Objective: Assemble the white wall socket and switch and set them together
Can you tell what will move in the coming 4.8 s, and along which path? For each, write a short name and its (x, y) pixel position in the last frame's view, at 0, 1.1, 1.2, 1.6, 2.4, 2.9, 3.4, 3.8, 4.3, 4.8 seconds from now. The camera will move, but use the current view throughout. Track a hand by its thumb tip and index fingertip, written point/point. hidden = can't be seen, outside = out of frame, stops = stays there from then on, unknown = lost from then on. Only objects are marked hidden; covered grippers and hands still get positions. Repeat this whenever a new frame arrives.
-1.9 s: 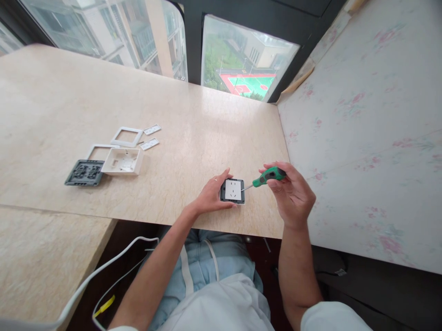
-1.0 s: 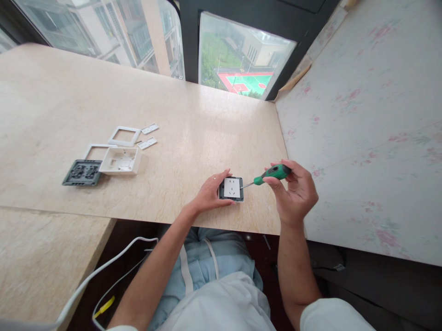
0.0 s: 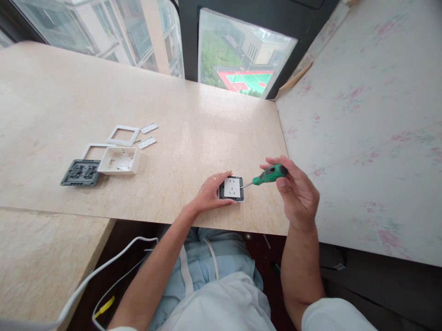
green-handled screwdriver: (264, 177) (265, 180) (268, 179) (284, 180) (268, 171) (261, 176) (255, 177) stops
left hand: (236, 203)/(233, 172) (236, 203)/(234, 172) (236, 203)/(234, 172) (235, 204)/(233, 171) (233, 202)/(231, 172) (233, 201)/(231, 172) (224, 186)/(222, 172) (166, 165)/(168, 160) (128, 137)/(134, 138) (134, 145)/(134, 147)
right hand: (277, 182)/(283, 160) (265, 184)/(280, 167) (268, 182)/(286, 167) (302, 179)/(321, 162) (271, 180)/(288, 178) (263, 183)/(274, 180) (256, 186)/(263, 177) (255, 186)/(259, 178) stops

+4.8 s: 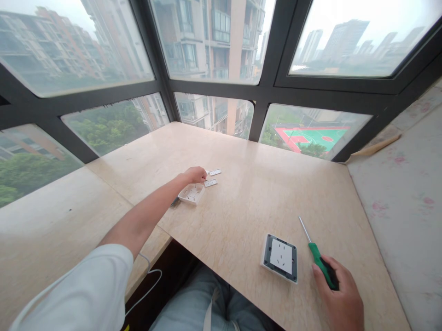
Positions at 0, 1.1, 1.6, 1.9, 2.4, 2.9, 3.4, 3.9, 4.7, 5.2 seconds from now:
small metal screw: hidden (224, 180) (258, 203) (274, 218) (270, 222) (270, 231) (268, 235) (263, 236) (256, 232) (270, 238)
left hand: (203, 182)/(203, 183) (226, 183)/(223, 183) (261, 200)/(256, 200) (278, 215)/(274, 214) (271, 220)/(274, 218) (271, 228)/(268, 227) (273, 239)/(269, 234) (268, 237)/(267, 231) (269, 237)/(265, 234) (271, 240)/(275, 238)

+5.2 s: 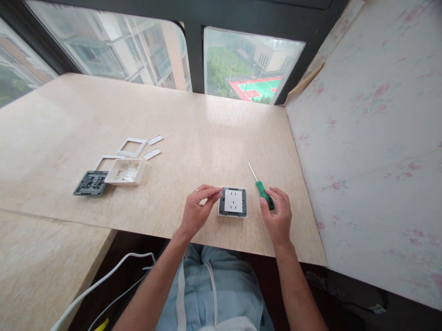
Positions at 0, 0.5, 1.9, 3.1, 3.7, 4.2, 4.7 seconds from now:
left hand: (220, 194)/(224, 191) (218, 194)/(222, 190) (218, 199)/(228, 198) (222, 199)/(226, 192) (221, 196)/(222, 186) (228, 209)/(227, 190) (226, 217)/(227, 191)
right hand: (264, 200)/(264, 192) (229, 221)/(235, 187) (226, 218)/(229, 187) stops

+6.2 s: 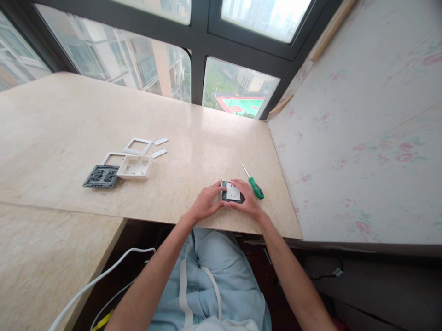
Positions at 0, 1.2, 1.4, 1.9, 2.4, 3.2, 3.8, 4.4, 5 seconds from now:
green-handled screwdriver: (253, 183) (253, 183) (253, 183) (253, 183) (253, 183) (256, 179) (246, 150) (224, 168) (221, 168)
left hand: (227, 202)/(227, 190) (227, 202)/(226, 185) (227, 203)/(226, 185) (227, 202)/(226, 186) (237, 169)/(238, 163) (257, 183)/(262, 184) (255, 153)/(243, 142) (231, 168)/(221, 159) (228, 167)/(218, 161)

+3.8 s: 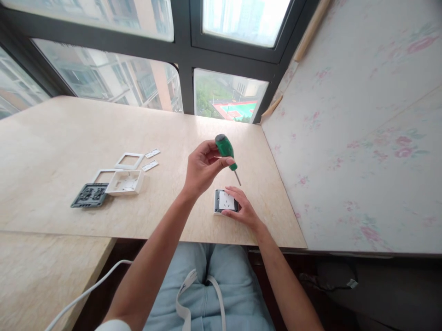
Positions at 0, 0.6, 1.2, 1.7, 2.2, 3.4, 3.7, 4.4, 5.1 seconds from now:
green-handled screwdriver: (229, 158) (209, 179) (208, 178) (209, 178) (207, 177) (207, 175) (208, 176) stops
left hand: (237, 161)/(225, 150) (216, 178)/(206, 170) (213, 178)/(204, 171) (213, 177)/(205, 170) (212, 175)/(203, 169) (213, 174)/(203, 168) (214, 174)/(204, 169) (214, 176)/(204, 169) (216, 178)/(206, 170)

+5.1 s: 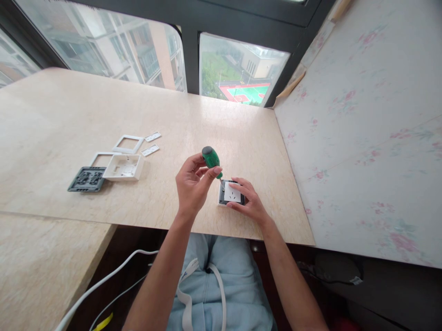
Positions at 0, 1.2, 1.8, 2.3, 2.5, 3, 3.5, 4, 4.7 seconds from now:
green-handled screwdriver: (215, 167) (211, 166) (229, 166) (222, 162) (225, 164) (224, 165) (223, 164) (228, 165) (226, 168)
left hand: (223, 168)/(212, 159) (215, 163)/(206, 156) (230, 165)/(233, 142) (223, 159)/(224, 140) (227, 162)/(228, 142) (225, 161)/(226, 141) (225, 161)/(225, 141) (230, 165)/(230, 146) (231, 170)/(230, 160)

